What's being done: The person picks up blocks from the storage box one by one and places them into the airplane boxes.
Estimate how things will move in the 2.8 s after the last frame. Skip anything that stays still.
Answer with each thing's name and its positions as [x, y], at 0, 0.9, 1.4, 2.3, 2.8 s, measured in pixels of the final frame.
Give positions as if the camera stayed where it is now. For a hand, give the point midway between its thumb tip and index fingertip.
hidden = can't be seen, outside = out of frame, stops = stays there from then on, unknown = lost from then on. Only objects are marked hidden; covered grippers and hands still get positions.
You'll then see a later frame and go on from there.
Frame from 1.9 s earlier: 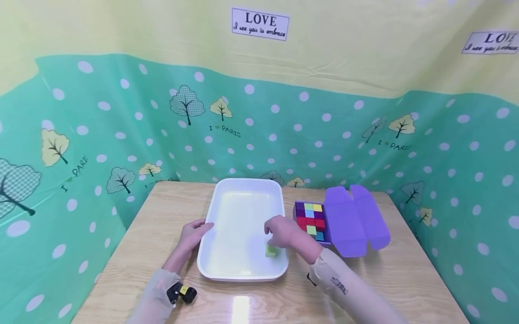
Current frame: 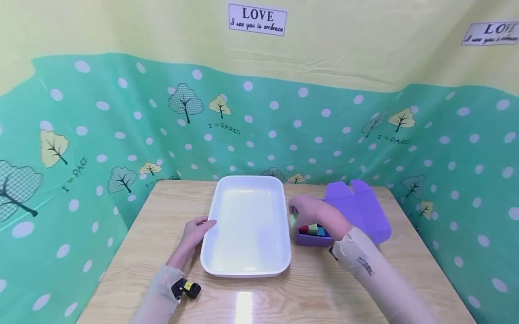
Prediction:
light green block: [293, 219] [322, 223] [321, 225] hidden hidden
purple cardboard box with open lid: [341, 207] [341, 207] [341, 207] [339, 219] [364, 219]
right hand: [294, 223] [319, 225] [317, 228] [297, 239] [324, 242]

